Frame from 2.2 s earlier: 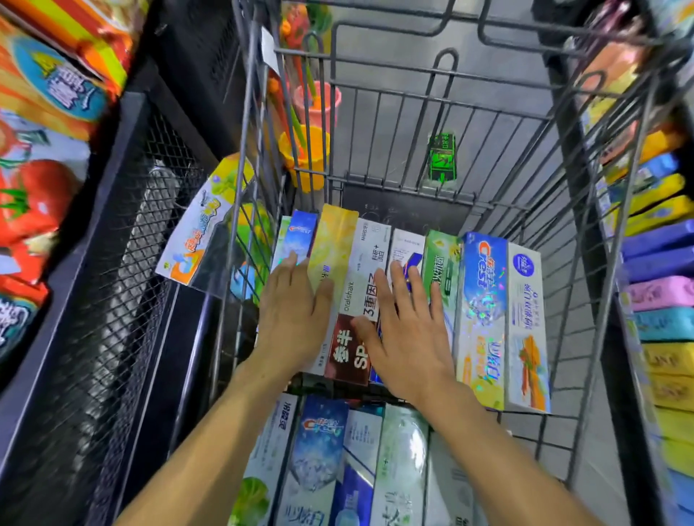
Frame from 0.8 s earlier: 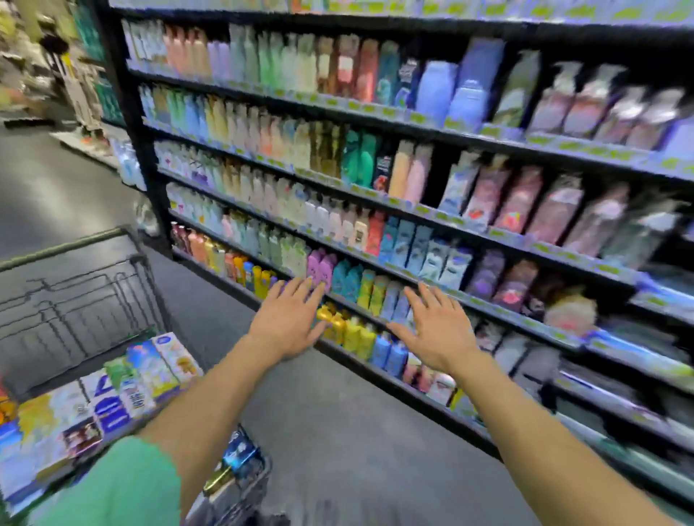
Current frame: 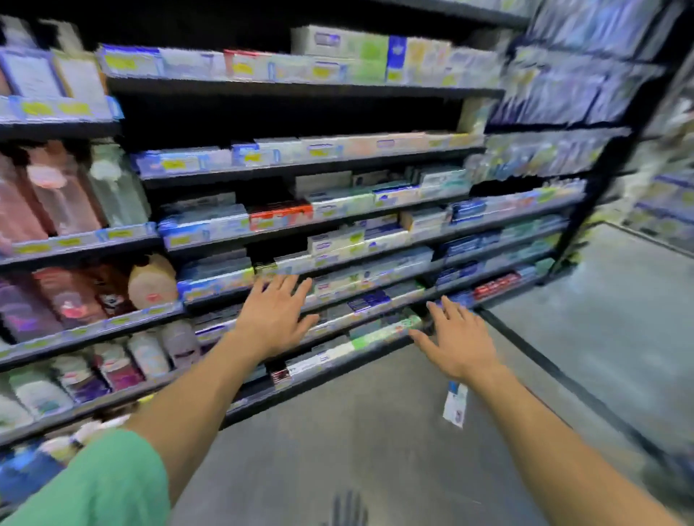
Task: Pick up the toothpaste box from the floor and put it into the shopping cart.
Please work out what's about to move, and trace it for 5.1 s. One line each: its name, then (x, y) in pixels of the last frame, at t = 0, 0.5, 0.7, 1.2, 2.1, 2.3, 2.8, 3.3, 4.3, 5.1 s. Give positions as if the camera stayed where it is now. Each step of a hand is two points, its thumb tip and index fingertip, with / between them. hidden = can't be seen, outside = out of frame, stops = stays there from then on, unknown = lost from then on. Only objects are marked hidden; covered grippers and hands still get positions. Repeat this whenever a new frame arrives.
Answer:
blue and white SP-1 toothpaste box: (450, 402) (450, 402) (450, 402) (450, 402) (450, 402) (450, 402) (450, 402) (452, 402) (484, 357) (543, 223)
pale green and white toothpaste box: (461, 406) (461, 406) (461, 406) (461, 406) (461, 406) (461, 406) (462, 406) (473, 411) (511, 371) (595, 221)
left hand: (319, 312)/(309, 277) (460, 295)/(460, 270) (474, 289)/(475, 267) (485, 284)/(482, 268) (453, 378)/(448, 368) (449, 391)/(444, 382) (445, 390)/(441, 380) (463, 399)/(451, 394) (486, 350)/(487, 355) (546, 212)/(546, 218)
right hand: (412, 329)/(430, 300) (514, 319)/(544, 313) (522, 312)/(550, 308) (526, 304)/(545, 303) (473, 385)/(484, 384) (465, 397)/(475, 395) (454, 400)/(462, 402) (476, 410)/(473, 414) (513, 369)/(505, 373) (598, 213)/(587, 226)

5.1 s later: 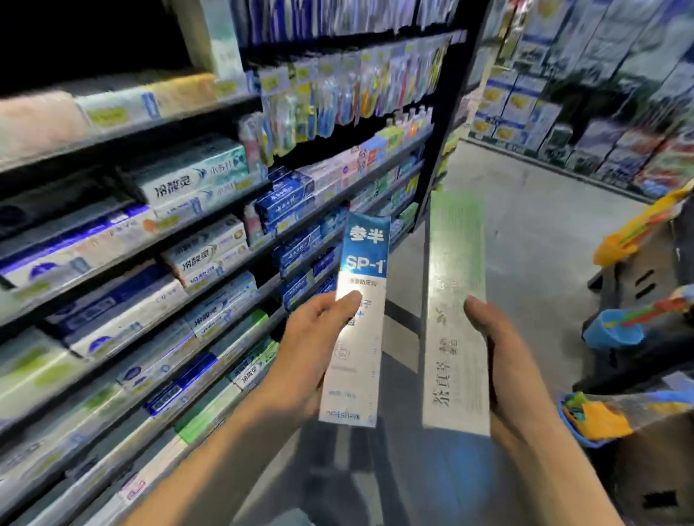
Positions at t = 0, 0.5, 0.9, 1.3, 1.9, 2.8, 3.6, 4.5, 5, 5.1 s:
blue and white SP-1 toothpaste box: (357, 319) (246, 407) hidden hidden hidden hidden hidden hidden hidden hidden
pale green and white toothpaste box: (457, 312) (345, 337) outside hidden hidden hidden hidden hidden hidden hidden
left hand: (358, 297)/(360, 314) (231, 393)/(249, 401) unknown
right hand: (460, 306)/(442, 312) (346, 322)/(316, 338) unknown

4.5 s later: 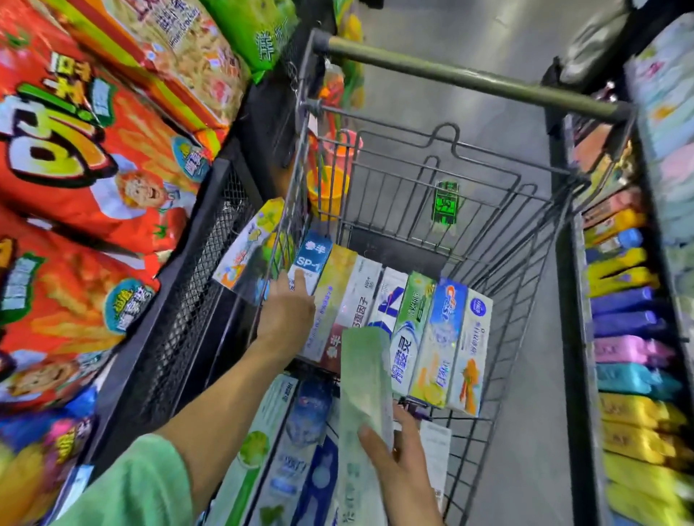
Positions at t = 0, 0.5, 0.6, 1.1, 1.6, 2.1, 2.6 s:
blue and white SP-1 toothpaste box: (303, 279) (300, 285) (297, 292) stops
pale green and white toothpaste box: (364, 436) (361, 440) (355, 455) (355, 504) (329, 497) (321, 494) (314, 489)
left hand: (310, 306)/(298, 288) (290, 337)/(286, 303) (274, 369)/(268, 329) (255, 468)/(247, 415) (264, 501)/(261, 437) (262, 494)/(272, 449) (259, 493)/(270, 448)
right hand: (359, 429)/(375, 402) (356, 437)/(373, 413) (350, 440)/(372, 425) (315, 501)/(376, 474) (293, 483)/(348, 450) (290, 479)/(336, 440) (291, 484)/(335, 441)

